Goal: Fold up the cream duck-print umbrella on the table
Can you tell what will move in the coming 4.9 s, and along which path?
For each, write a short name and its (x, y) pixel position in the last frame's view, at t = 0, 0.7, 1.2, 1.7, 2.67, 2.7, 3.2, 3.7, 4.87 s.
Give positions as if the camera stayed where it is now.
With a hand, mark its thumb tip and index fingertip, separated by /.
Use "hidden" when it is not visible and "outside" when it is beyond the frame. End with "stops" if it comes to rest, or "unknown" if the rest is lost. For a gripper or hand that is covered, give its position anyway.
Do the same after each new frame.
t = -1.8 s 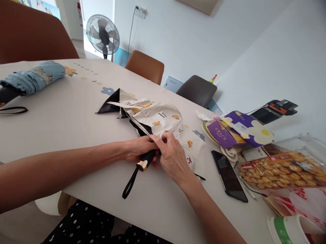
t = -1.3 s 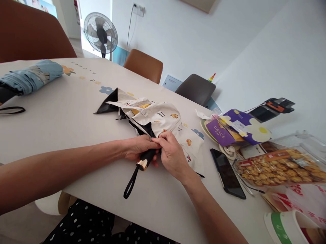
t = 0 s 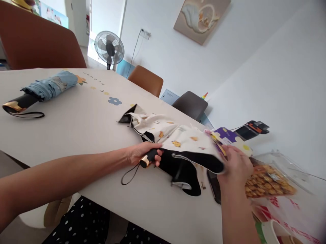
cream duck-print umbrella: (168, 142) (166, 141) (168, 145) (166, 145) (165, 142) (166, 142) (163, 139) (158, 138) (166, 142)
left hand: (163, 144)/(162, 148) (164, 149)/(159, 156) (163, 166)/(161, 165) (162, 164)/(156, 160) (161, 160)/(154, 159) (161, 160)/(154, 159) (161, 160)/(157, 158) (159, 164)/(156, 159) (166, 148)/(158, 153)
right hand: (229, 145)/(229, 141) (169, 150)/(160, 140) (174, 153)/(167, 154) (172, 150)/(159, 144) (196, 156)/(194, 157) (200, 155)/(197, 154) (175, 106)/(177, 111) (172, 121)/(166, 125) (196, 146)/(196, 150)

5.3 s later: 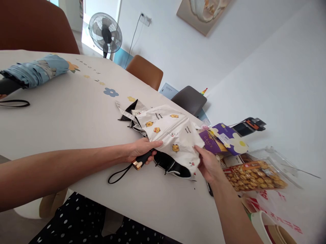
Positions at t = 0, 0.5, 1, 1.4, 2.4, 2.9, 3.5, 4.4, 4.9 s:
cream duck-print umbrella: (165, 136) (165, 137) (157, 133) (157, 134) (160, 135) (162, 137) (162, 138) (166, 139) (166, 140)
left hand: (165, 141)/(157, 147) (163, 148)/(155, 154) (161, 138)/(158, 155) (169, 149)/(152, 158) (163, 150)/(154, 158) (166, 152)/(155, 160) (166, 150)/(155, 159) (164, 148)/(154, 158) (163, 148)/(153, 157)
right hand: (196, 145)/(193, 145) (203, 105)/(199, 110) (174, 107)/(170, 112) (166, 110)/(162, 114) (160, 136)/(153, 139) (169, 133)/(164, 129) (185, 134)/(183, 127) (196, 159)/(196, 160) (206, 162)/(208, 161)

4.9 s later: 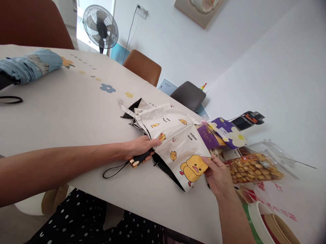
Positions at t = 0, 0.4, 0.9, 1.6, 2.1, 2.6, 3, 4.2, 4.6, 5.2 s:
cream duck-print umbrella: (165, 134) (165, 134) (166, 134) (159, 127) (157, 126) (155, 125) (155, 126) (164, 129) stops
right hand: (204, 156)/(207, 155) (185, 162)/(185, 159) (209, 145)/(208, 140) (182, 119)/(182, 117) (196, 116)/(193, 115) (178, 114)/(175, 114) (174, 117)/(171, 117) (177, 138)/(176, 136) (182, 136)/(183, 127) (196, 131)/(190, 130)

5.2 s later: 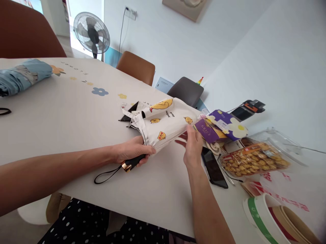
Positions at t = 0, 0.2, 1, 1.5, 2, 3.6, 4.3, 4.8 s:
cream duck-print umbrella: (158, 127) (159, 129) (176, 130) (186, 127) (180, 127) (152, 119) (148, 115) (148, 116)
left hand: (155, 153)/(148, 154) (153, 158)/(147, 160) (159, 161)/(154, 152) (173, 155)/(164, 156) (159, 136)/(154, 134) (147, 131)/(141, 131) (145, 128)/(148, 131) (145, 129)/(141, 130)
right hand: (190, 126)/(185, 125) (179, 128)/(172, 122) (189, 132)/(190, 124) (212, 130)/(202, 126) (233, 133)/(222, 136) (185, 122)/(183, 122) (164, 97)/(153, 106) (153, 121)/(149, 115)

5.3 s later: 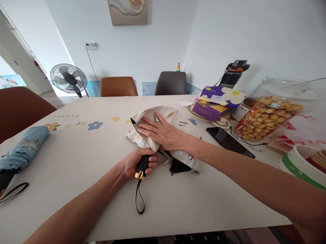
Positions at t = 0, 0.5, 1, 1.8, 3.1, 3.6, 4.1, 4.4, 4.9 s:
cream duck-print umbrella: (155, 136) (165, 134) (157, 131) (142, 128) hidden (141, 129) stops
left hand: (155, 152)/(152, 154) (160, 158)/(161, 155) (159, 154)/(154, 152) (143, 143)/(142, 142) unknown
right hand: (155, 139)/(140, 131) (158, 143)/(155, 146) (151, 147)/(151, 148) (165, 134)/(163, 131) (124, 135)/(117, 133) (162, 138)/(160, 133) (136, 117)/(142, 120) (135, 123)/(143, 125) (142, 122)/(143, 124)

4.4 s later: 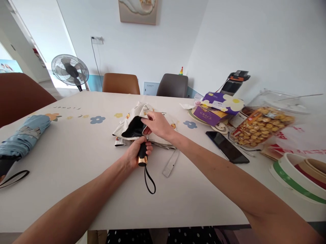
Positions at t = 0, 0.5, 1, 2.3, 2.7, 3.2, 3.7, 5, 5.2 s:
cream duck-print umbrella: (143, 127) (143, 127) (144, 128) (146, 130) (146, 129) (148, 130) stops
left hand: (148, 140)/(144, 140) (148, 140)/(144, 140) (149, 139)/(146, 140) (150, 140)/(148, 141) (150, 141)/(147, 141) (152, 142)/(148, 142) (154, 143)/(150, 144) stops
right hand: (141, 120)/(149, 122) (148, 120)/(149, 122) (148, 120)/(148, 122) (138, 128)/(141, 132) (153, 131)/(155, 136) (159, 145)/(160, 137) (178, 137)/(172, 131) (177, 139)/(171, 144) (177, 139)/(171, 144)

